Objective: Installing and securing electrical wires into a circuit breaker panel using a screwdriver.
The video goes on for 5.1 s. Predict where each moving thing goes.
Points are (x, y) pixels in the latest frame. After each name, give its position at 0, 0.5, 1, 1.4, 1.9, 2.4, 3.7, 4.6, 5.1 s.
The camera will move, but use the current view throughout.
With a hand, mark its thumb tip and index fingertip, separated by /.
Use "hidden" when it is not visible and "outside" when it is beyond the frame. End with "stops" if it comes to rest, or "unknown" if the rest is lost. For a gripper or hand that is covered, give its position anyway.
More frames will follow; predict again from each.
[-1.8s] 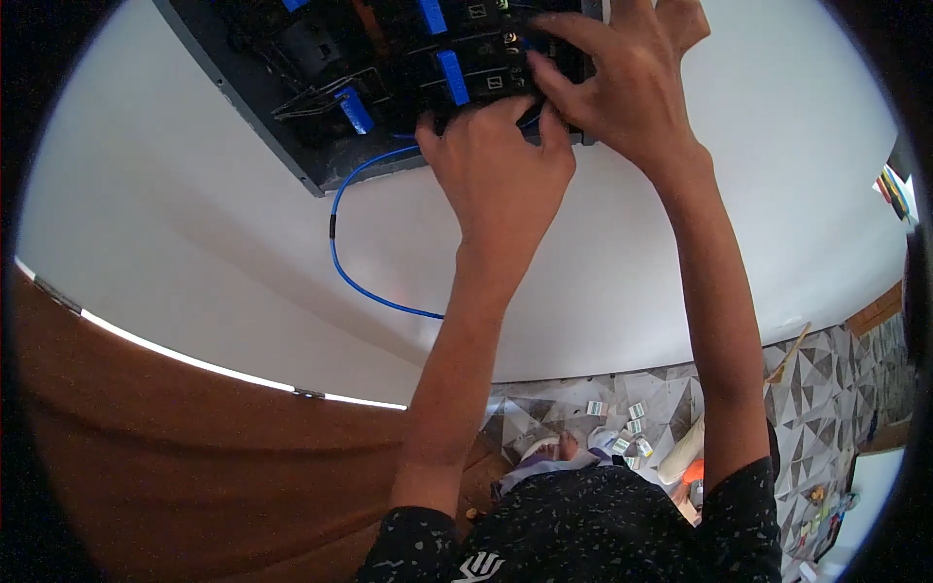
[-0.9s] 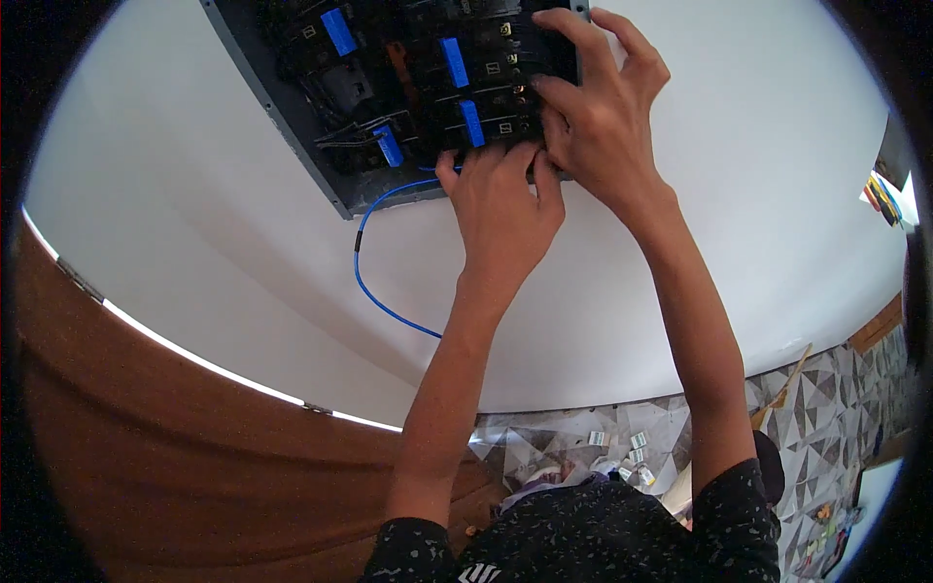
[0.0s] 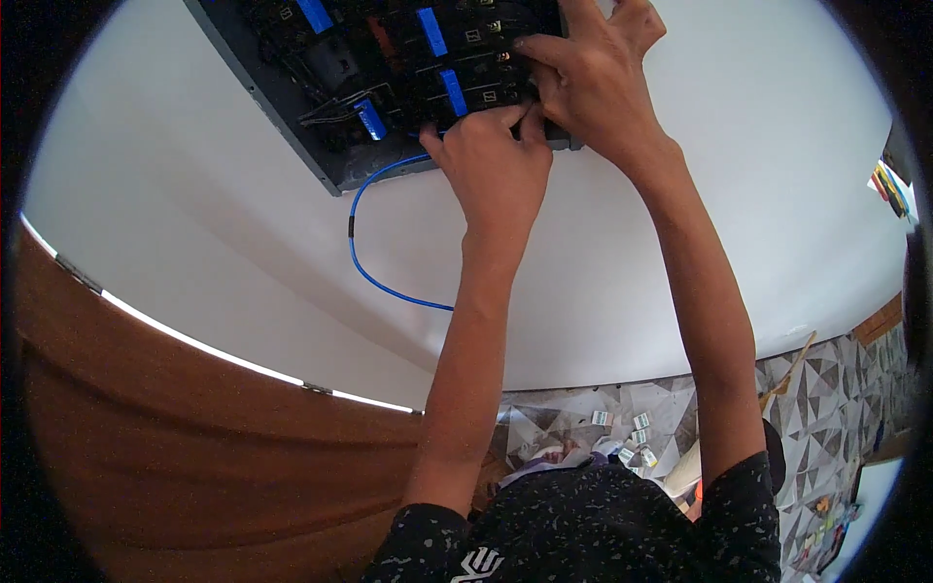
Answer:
blue electrical wire with black tape band: (351, 227) (354, 224) (358, 235) (354, 237) (348, 231) hidden (371, 220) (338, 188) (358, 209)
left hand: (533, 117)/(527, 115) (548, 118)/(533, 122) (547, 115)/(540, 110) (535, 120)/(532, 119) (520, 128)/(521, 121) (442, 112)/(423, 110) (545, 124)/(551, 118) (565, 113)/(557, 101) (570, 110)/(568, 106)
right hand: (525, 60)/(523, 50) (515, 53)/(515, 42) (598, 83)/(595, 58) (561, 91)/(571, 77) (559, 90)/(572, 64) (477, 107)/(500, 86) (579, 109)/(583, 90) (538, 65)/(537, 52) (545, 62)/(537, 51)

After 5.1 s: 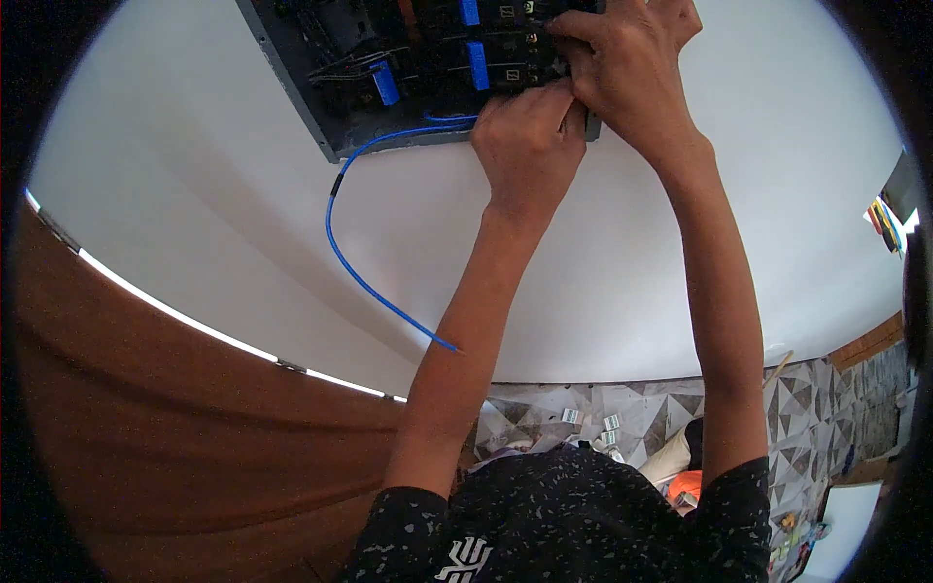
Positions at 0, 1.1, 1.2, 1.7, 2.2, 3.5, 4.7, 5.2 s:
blue electrical wire with black tape band: (337, 184) (328, 189) (330, 188) (317, 195) (323, 177) (337, 174) hidden hidden
left hand: (573, 101)/(572, 97) (562, 99)/(557, 100) (565, 95)/(563, 96) (545, 101)/(536, 98) (565, 99)/(560, 96) (571, 107)/(570, 106) unknown
right hand: (558, 45)/(550, 33) (566, 57)/(559, 45) (570, 51)/(563, 37) (524, 67)/(520, 53) (562, 41)/(557, 36) (549, 27)/(558, 19) (652, 454)/(649, 453) (611, 467)/(615, 461)

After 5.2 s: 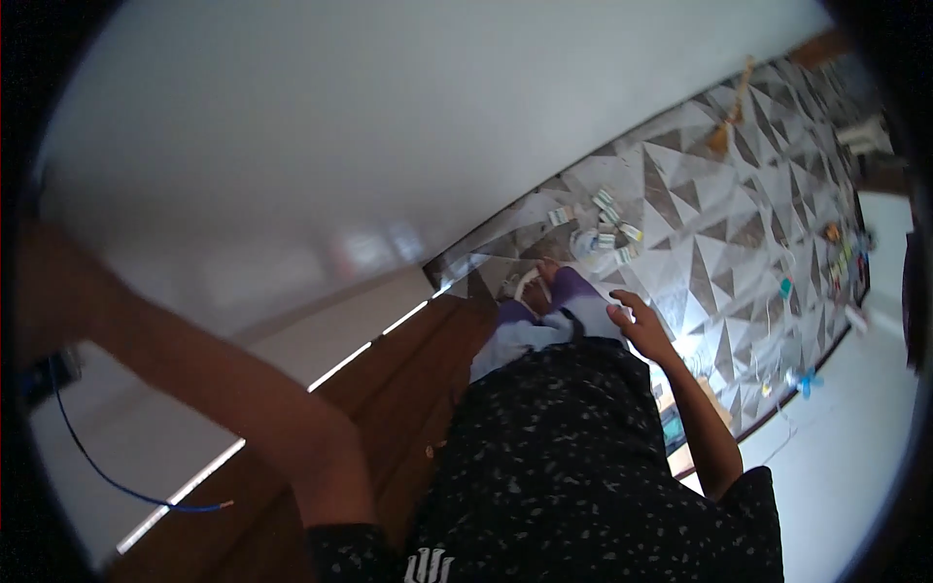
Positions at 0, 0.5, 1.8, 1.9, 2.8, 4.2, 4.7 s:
blue electrical wire with black tape band: hidden (93, 470) (86, 372) stops
black and orange screwdriver: hidden (451, 438) (422, 403) (454, 391) hidden hidden hidden
right hand: (609, 311)/(613, 293) (444, 406)/(447, 397) (438, 428)/(402, 409) (469, 386)/(430, 359) unknown

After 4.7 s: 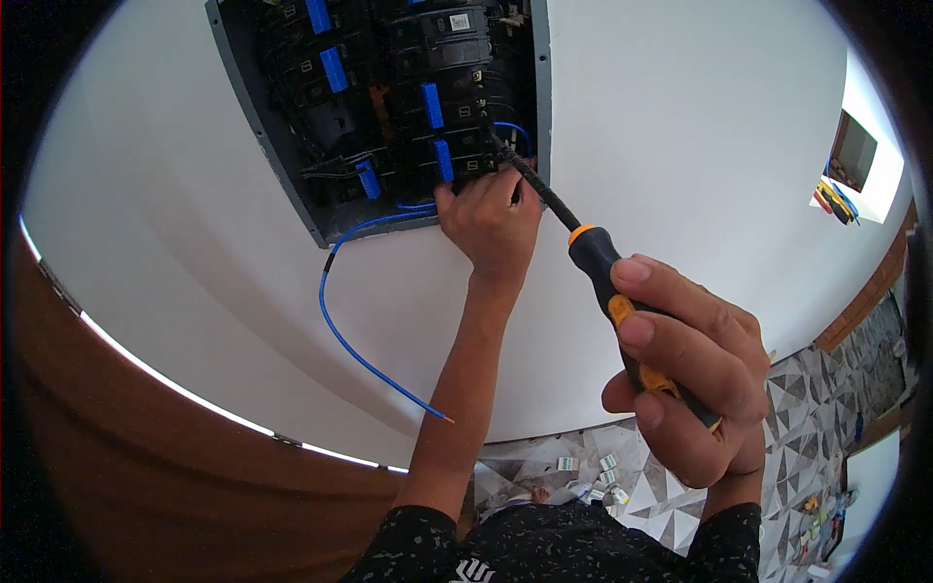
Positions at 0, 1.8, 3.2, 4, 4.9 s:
blue electrical wire with black tape band: (329, 262) hidden (323, 286) (323, 283) (326, 279)
black and orange screwdriver: (588, 242) hidden (506, 275) (491, 283) (520, 275)
left hand: (520, 169)/(518, 173) (622, 267)/(611, 266) (504, 187)/(504, 179) (500, 186)/(500, 176) (512, 179)/(510, 172)
right hand: (613, 397)/(611, 369) (341, 360)/(327, 352) (487, 495)/(513, 420) (499, 478)/(514, 425) (517, 488)/(538, 436)

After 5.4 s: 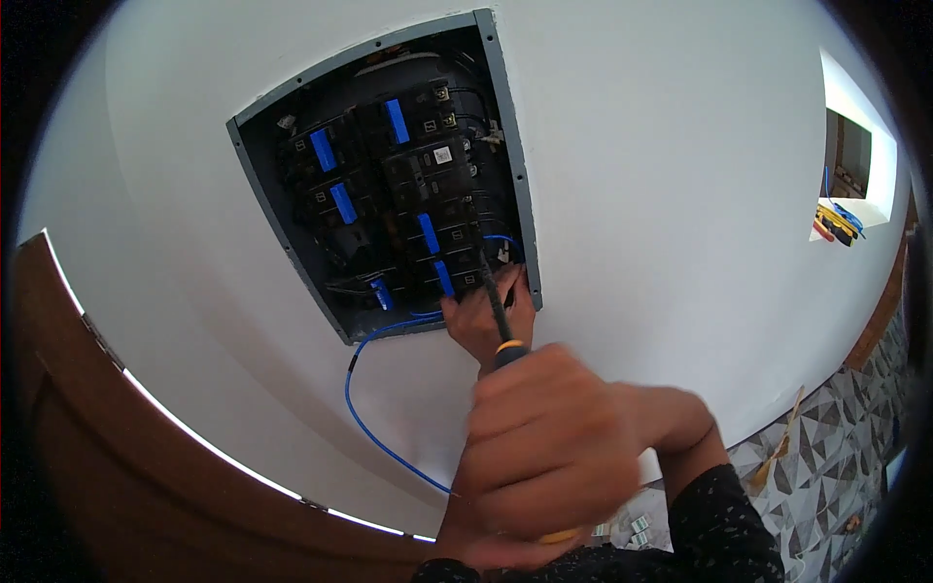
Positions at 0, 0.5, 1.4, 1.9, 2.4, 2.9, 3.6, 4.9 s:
black and orange screwdriver: (510, 351) (520, 346) (507, 362) (513, 358) (532, 350) (532, 353) (505, 354) (534, 359)
right hand: (492, 558)/(492, 501) (513, 539)/(516, 485) (471, 527)/(513, 488) (472, 534)/(513, 494) (520, 560)/(541, 497) (531, 539)/(568, 486) (560, 552)/(541, 482) (575, 532)/(564, 482)

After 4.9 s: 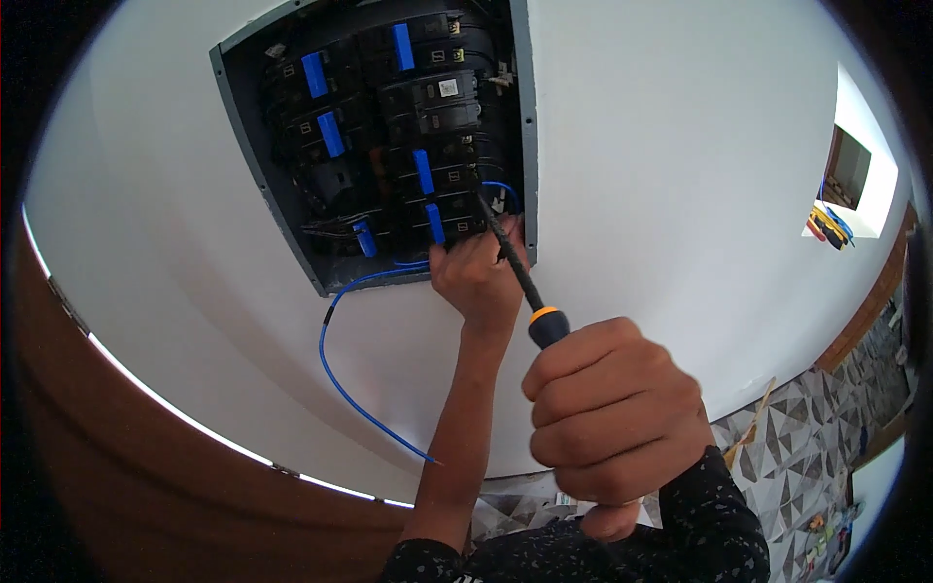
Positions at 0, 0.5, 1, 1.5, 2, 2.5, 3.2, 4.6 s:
black and orange screwdriver: (547, 322) (514, 340) (509, 325) (504, 325) (499, 320) (458, 305) (500, 304) (514, 279)
left hand: (511, 221)/(508, 221) (508, 223)/(508, 218) (510, 222)/(506, 218) (508, 225)/(504, 218) (505, 224)/(502, 216) (497, 224)/(495, 218) (487, 229)/(482, 223) (526, 232)/(525, 225)
right hand: (593, 519)/(573, 462) (503, 536)/(503, 475) (470, 534)/(503, 476) (458, 537)/(492, 482) (456, 537)/(472, 479) (361, 522)/(398, 462) (423, 510)/(453, 467) (460, 548)/(513, 490)

